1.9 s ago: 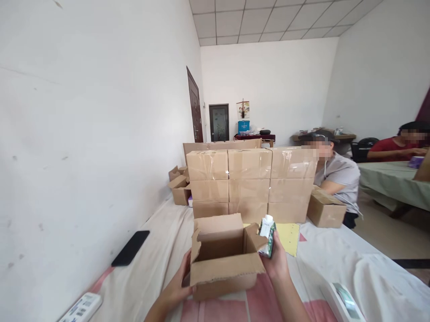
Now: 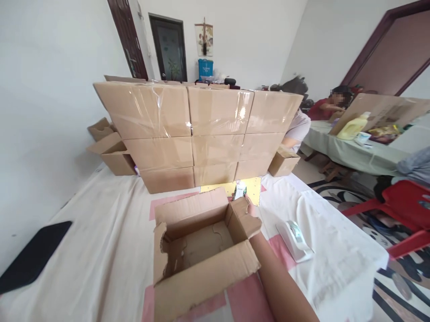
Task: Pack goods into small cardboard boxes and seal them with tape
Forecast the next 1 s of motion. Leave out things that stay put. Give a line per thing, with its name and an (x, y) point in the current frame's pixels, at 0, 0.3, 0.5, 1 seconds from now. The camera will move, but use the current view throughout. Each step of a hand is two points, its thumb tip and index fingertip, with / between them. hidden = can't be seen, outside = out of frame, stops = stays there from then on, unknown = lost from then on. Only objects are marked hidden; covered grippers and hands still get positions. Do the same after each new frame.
small brown cardboard box: (202, 255) (202, 255) (202, 255) (209, 250)
green and white drink carton: hidden (242, 191) (243, 193) (259, 190)

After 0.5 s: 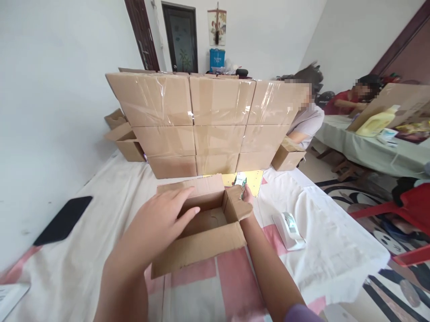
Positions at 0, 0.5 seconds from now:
green and white drink carton: (241, 182) (255, 179)
left hand: (197, 210)/(192, 193) (204, 233)/(202, 195)
right hand: (246, 180)/(239, 183) (257, 178)/(255, 177)

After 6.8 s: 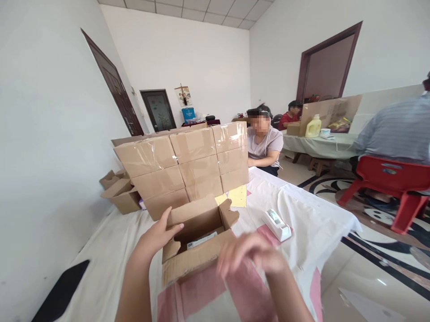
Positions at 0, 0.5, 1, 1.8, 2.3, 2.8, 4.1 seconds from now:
left hand: (181, 222)/(169, 208) (181, 224)/(169, 208) (174, 219)/(171, 212) (180, 230)/(178, 236) (195, 241)/(196, 244) (282, 280)/(280, 259) (282, 238)/(270, 212)
right hand: (248, 230)/(231, 242) (232, 208)/(226, 202) (232, 217)/(222, 215) (223, 219)/(225, 209) (251, 204)/(247, 201) (281, 217)/(281, 226) (281, 217)/(283, 226)

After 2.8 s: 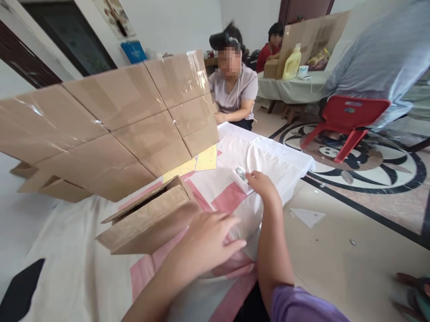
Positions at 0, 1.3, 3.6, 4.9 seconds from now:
left hand: (239, 237)/(239, 217) (248, 191)/(238, 169) (253, 189)/(237, 167) (250, 192)/(237, 169)
right hand: (247, 173)/(247, 181) (247, 173)/(249, 181) (249, 183)/(255, 192) (259, 202)/(251, 192)

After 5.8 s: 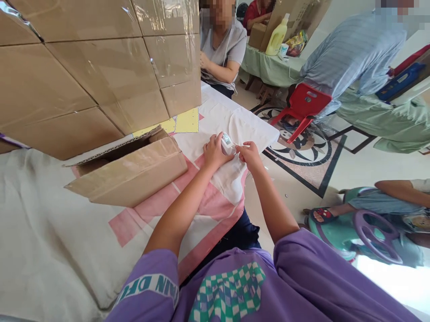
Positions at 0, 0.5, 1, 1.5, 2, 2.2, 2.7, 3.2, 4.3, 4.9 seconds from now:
strip of clear tape: (238, 147) (235, 147) (234, 149) (236, 149) (236, 149) (236, 148) (237, 147) (235, 149) hidden (221, 142)
left hand: (233, 155)/(223, 133) (232, 155)/(223, 133) (233, 153)/(230, 135) (230, 154)/(236, 148) (230, 155)/(236, 148) (230, 155)/(236, 148) (231, 155)/(235, 149) (230, 154)/(231, 145) (230, 156)/(231, 140) (224, 148)/(220, 145)

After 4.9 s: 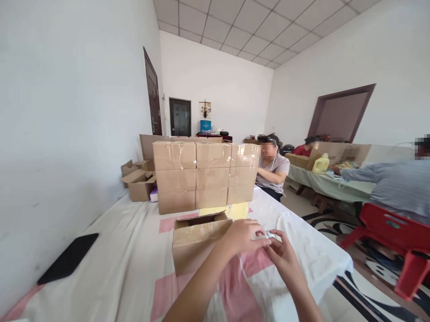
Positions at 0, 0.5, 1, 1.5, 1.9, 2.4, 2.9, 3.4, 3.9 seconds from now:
small brown cardboard box: (198, 243) (198, 243) (202, 234) stops
strip of clear tape: (267, 236) (236, 218) (203, 201) (215, 216) (224, 218) stops
left hand: (270, 243)/(266, 239) (232, 215)/(233, 220) (202, 198)/(202, 202) (214, 213)/(212, 219) (222, 214)/(219, 221) (222, 217)/(220, 222) (224, 219)/(221, 223) (224, 219)/(221, 223) (229, 226)/(218, 221)
right hand: (263, 242)/(269, 235) (238, 218)/(244, 210) (223, 217)/(221, 207) (224, 218)/(219, 215) (225, 217)/(220, 211) (228, 211)/(219, 210) stops

